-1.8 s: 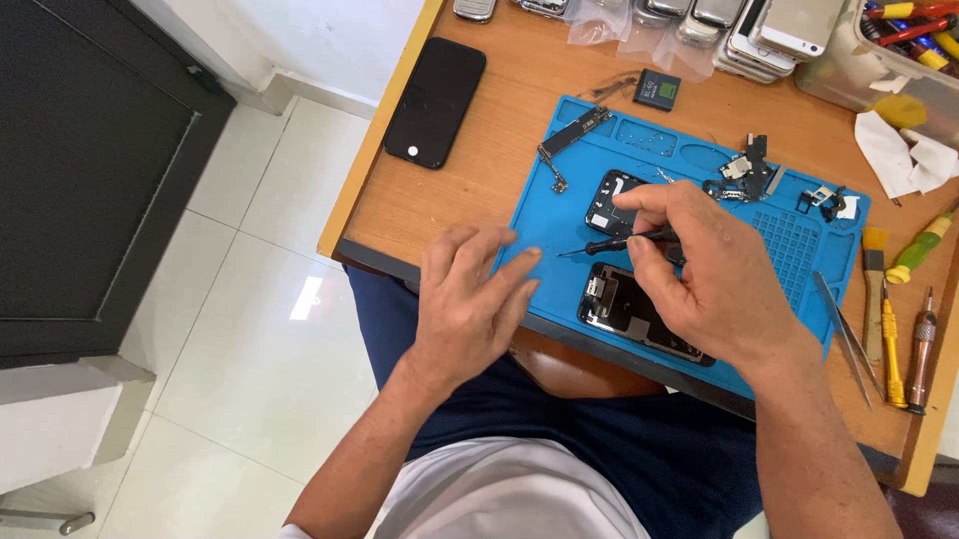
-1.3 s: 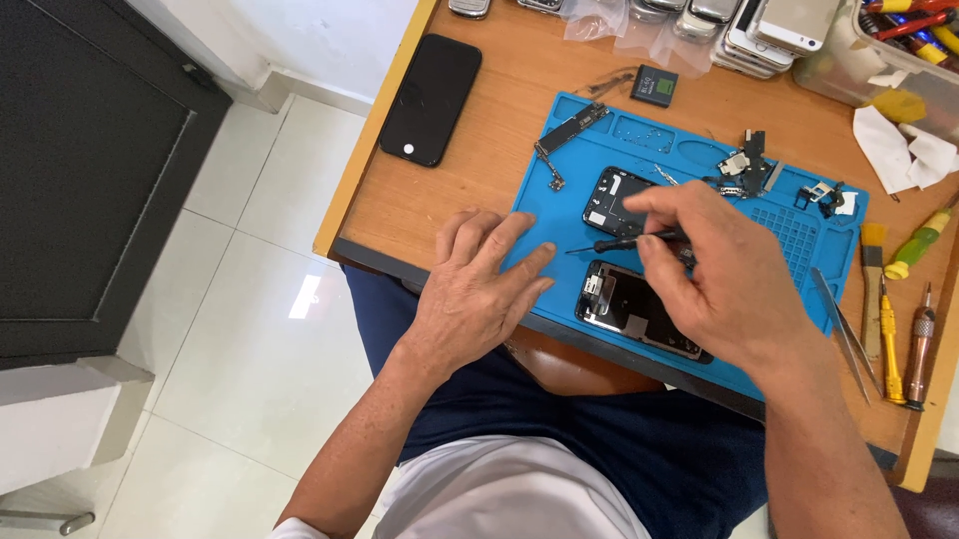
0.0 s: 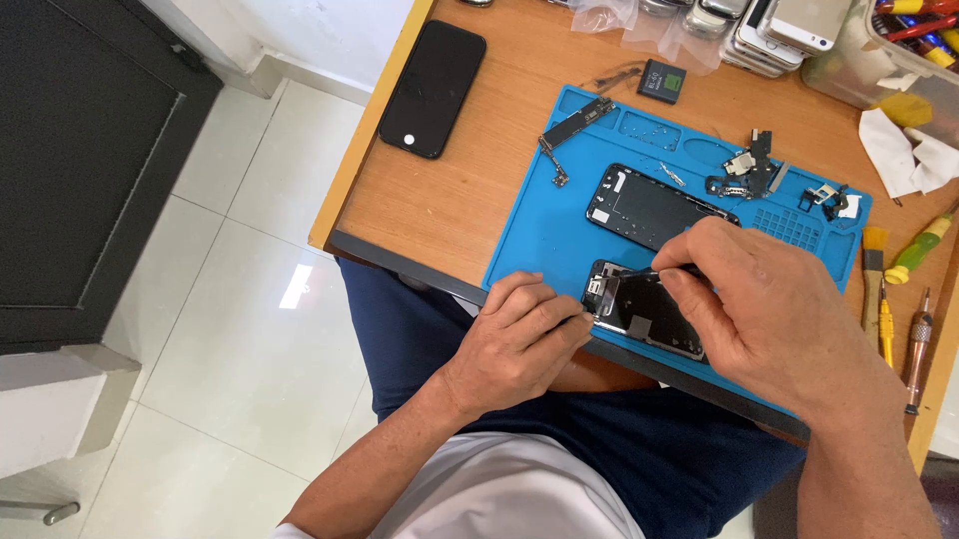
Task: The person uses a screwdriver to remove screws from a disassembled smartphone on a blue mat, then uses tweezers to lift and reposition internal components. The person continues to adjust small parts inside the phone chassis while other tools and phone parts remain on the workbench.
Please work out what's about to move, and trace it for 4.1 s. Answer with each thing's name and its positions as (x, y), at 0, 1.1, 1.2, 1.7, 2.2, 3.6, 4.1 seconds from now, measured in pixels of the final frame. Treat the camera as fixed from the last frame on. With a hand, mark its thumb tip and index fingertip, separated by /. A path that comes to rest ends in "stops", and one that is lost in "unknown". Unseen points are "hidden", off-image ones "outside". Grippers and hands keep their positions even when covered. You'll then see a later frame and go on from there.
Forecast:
left hand: (582, 323)/(587, 321) (589, 339)/(591, 322) (592, 340)/(592, 324) (594, 340)/(601, 327) (677, 375)/(690, 357) (643, 360)/(642, 322) (621, 344)/(634, 328)
right hand: (676, 276)/(668, 276) (629, 274)/(699, 283) (626, 274)/(689, 285) (630, 275)/(675, 287) (625, 263)/(678, 275) (623, 265)/(676, 266) (657, 267)/(668, 286)

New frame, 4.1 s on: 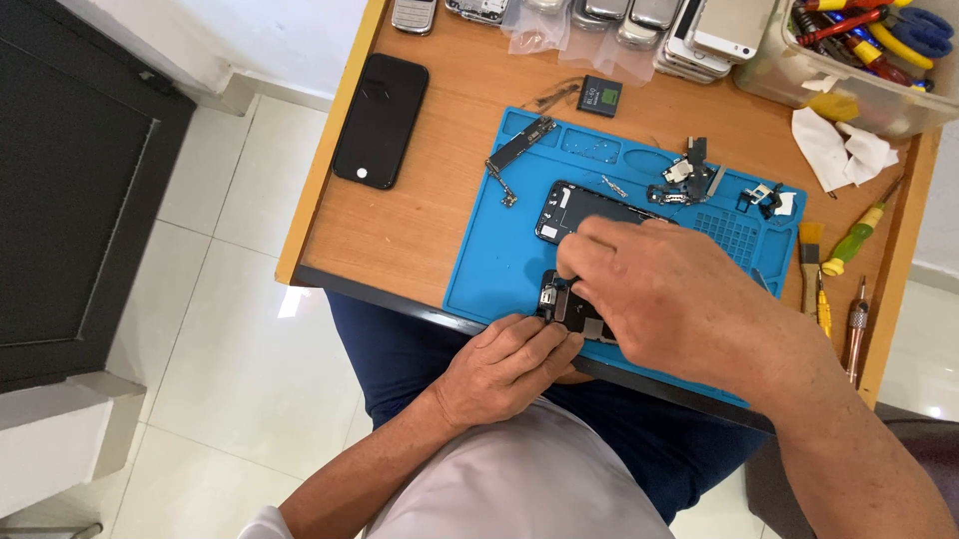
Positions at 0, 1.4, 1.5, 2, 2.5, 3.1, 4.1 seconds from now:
black precision screwdriver: (571, 280) (578, 262) (579, 265) (577, 269) (582, 265) stops
left hand: (569, 354)/(577, 339) (537, 345)/(547, 334) (536, 343)/(546, 334) (541, 343)/(546, 333) (539, 345)/(546, 334) (538, 346)/(545, 333) (530, 348)/(541, 333)
right hand: (594, 281)/(603, 299) (575, 272)/(546, 223) (571, 275)/(547, 224) (560, 277)/(546, 236) (569, 269)/(551, 225) (576, 266)/(557, 223) (588, 266)/(573, 223)

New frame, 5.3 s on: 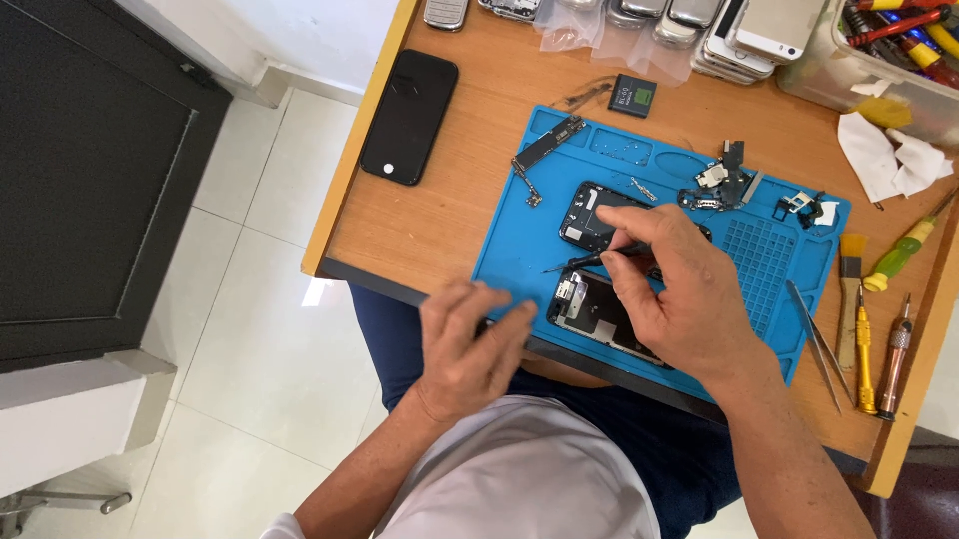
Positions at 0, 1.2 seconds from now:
black precision screwdriver: (599, 258) (745, 327)
left hand: (524, 321)/(530, 305) (534, 307)/(528, 271)
right hand: (612, 255)/(603, 215) (740, 332)/(761, 334)

